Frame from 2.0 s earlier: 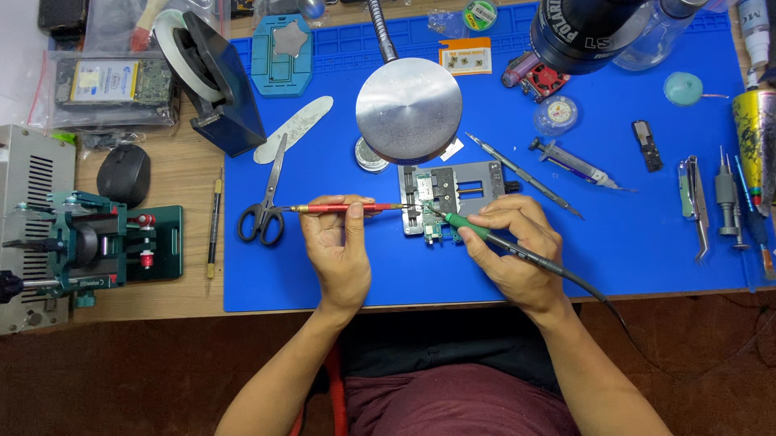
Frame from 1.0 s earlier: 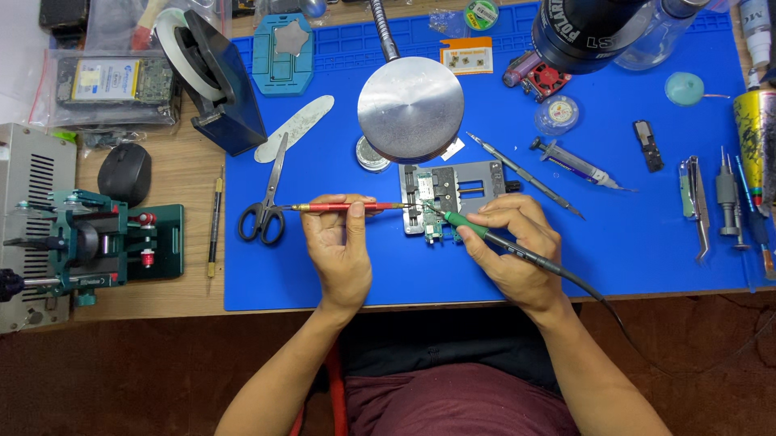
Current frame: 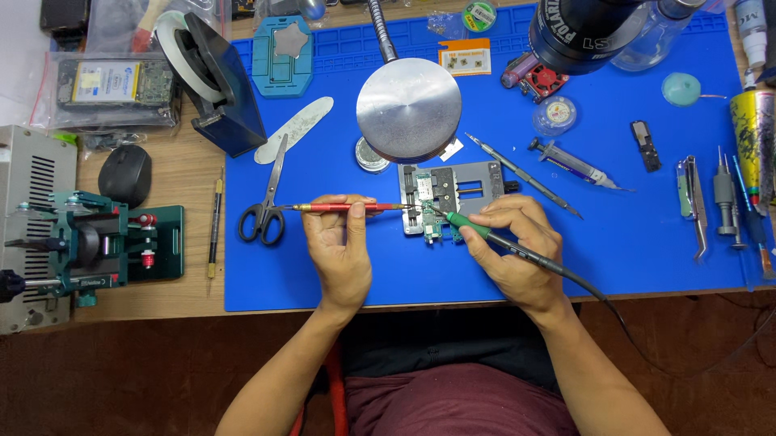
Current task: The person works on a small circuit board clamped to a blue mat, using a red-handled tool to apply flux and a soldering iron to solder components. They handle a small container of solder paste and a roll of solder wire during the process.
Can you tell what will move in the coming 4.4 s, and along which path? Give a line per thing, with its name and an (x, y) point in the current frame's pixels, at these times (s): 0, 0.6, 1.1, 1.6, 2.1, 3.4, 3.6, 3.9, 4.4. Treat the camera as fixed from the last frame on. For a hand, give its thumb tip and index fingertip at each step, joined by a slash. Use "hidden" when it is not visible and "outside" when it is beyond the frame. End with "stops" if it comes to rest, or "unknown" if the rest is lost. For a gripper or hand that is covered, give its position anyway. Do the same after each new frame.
green and black soldering iron: (497, 239) (498, 239) (499, 241) (498, 242) (499, 242) (494, 256) (493, 254) (493, 250) (492, 246)
right hand: (464, 225)/(474, 218) (465, 225)/(475, 218) (464, 227)/(476, 221) (465, 228)/(476, 221) (462, 228)/(473, 221) (462, 247)/(464, 232) (462, 245)/(464, 232) (464, 240)/(466, 228) (463, 238)/(465, 226)

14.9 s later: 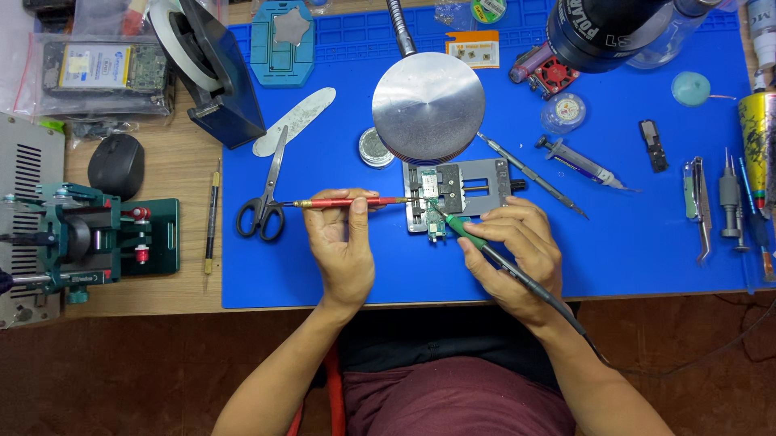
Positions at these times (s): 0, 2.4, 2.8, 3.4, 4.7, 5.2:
red-handled precision tool: (346, 202) hidden (347, 213) (357, 224) (642, 204) (638, 212)
green and black soldering iron: (491, 253) outside outside outside stops
small round teal spool of solder wick: (690, 88) (690, 88) (690, 88) (690, 88) (673, 112) (685, 114)
right hand: (459, 239)/(465, 229) outside outside unknown

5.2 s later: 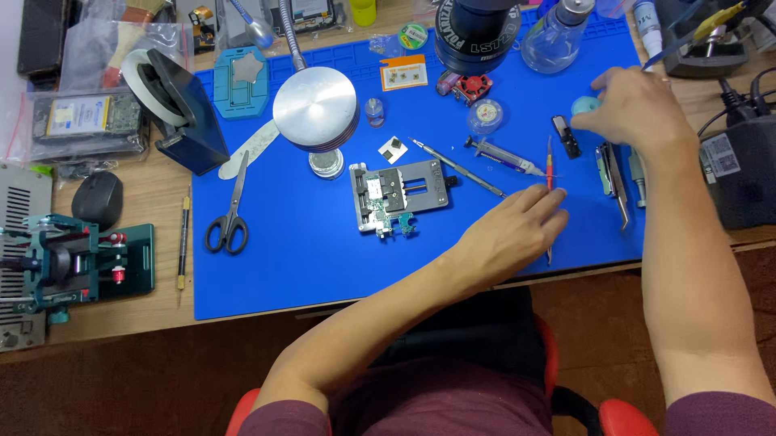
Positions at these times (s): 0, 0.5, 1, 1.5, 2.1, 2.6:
small round teal spool of solder wick: (586, 109) (589, 113) (601, 119) (391, 214) (354, 220) (367, 231)
left hand: (541, 228)/(558, 217) (456, 197)/(466, 184) (406, 208)/(418, 192) (383, 209)/(395, 190) (371, 218)/(369, 203) (382, 226)/(381, 218)
right hand: (574, 120)/(597, 86) (577, 124)/(598, 90) (583, 134)/(601, 110) (420, 230)/(414, 209) (429, 176)/(425, 172) (425, 198)/(429, 198)

